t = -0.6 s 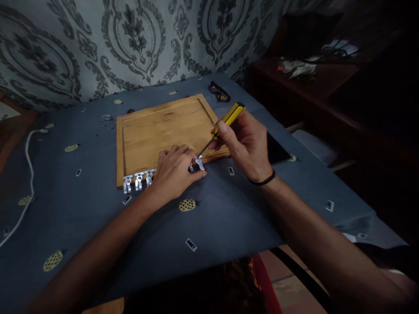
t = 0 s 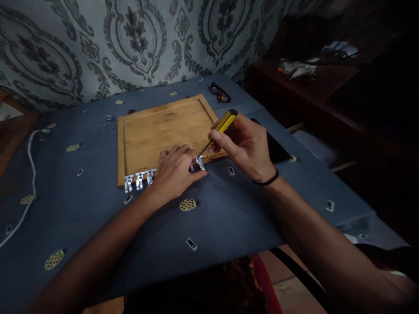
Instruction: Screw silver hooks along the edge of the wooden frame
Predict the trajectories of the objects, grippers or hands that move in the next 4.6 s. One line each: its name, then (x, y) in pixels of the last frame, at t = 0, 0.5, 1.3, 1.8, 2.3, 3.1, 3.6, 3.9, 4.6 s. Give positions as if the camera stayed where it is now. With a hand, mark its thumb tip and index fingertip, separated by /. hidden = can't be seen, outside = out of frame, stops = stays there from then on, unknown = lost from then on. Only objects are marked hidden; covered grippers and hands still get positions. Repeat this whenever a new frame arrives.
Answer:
yellow and black screwdriver: (219, 130) (217, 133) (218, 133) (228, 129) (224, 129) (223, 132) (226, 129) (223, 130) (221, 131)
right hand: (206, 138)/(213, 135) (203, 146)/(214, 139) (205, 143)/(209, 136) (212, 135)/(222, 133) (207, 136)/(218, 135) (202, 135)/(223, 140) (209, 130)/(223, 136) (207, 130)/(221, 138) (204, 135)/(219, 139)

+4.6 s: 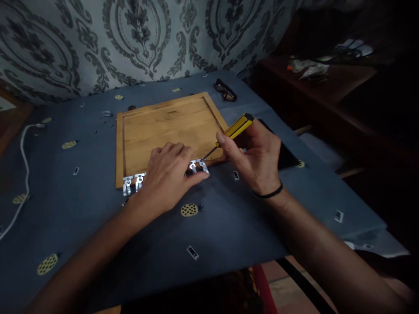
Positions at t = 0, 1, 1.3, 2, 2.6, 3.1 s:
yellow and black screwdriver: (230, 134) hidden hidden hidden (242, 141) (241, 140)
left hand: (204, 172)/(194, 162) (208, 229)/(200, 238) (200, 202)/(206, 198) (210, 174)/(200, 163) stops

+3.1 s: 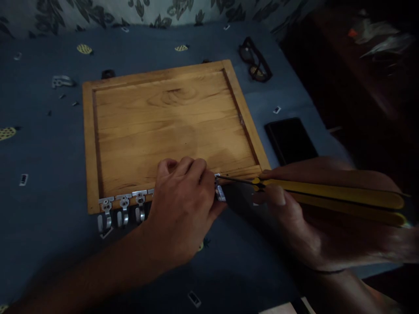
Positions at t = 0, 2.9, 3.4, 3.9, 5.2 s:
yellow and black screwdriver: (313, 194) hidden hidden hidden (278, 179)

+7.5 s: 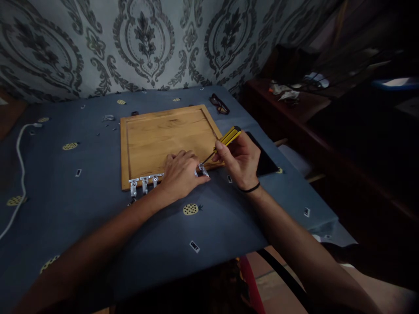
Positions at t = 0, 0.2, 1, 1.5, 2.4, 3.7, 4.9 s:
left hand: (208, 178)/(197, 169) (208, 178)/(197, 169) (123, 143)/(120, 139) (105, 138)/(98, 132) unknown
right hand: (213, 142)/(223, 148) (210, 143)/(222, 148) (211, 144)/(218, 150) (210, 145)/(218, 150) (208, 146)/(219, 150) (208, 146)/(220, 150) (206, 148)/(222, 151)

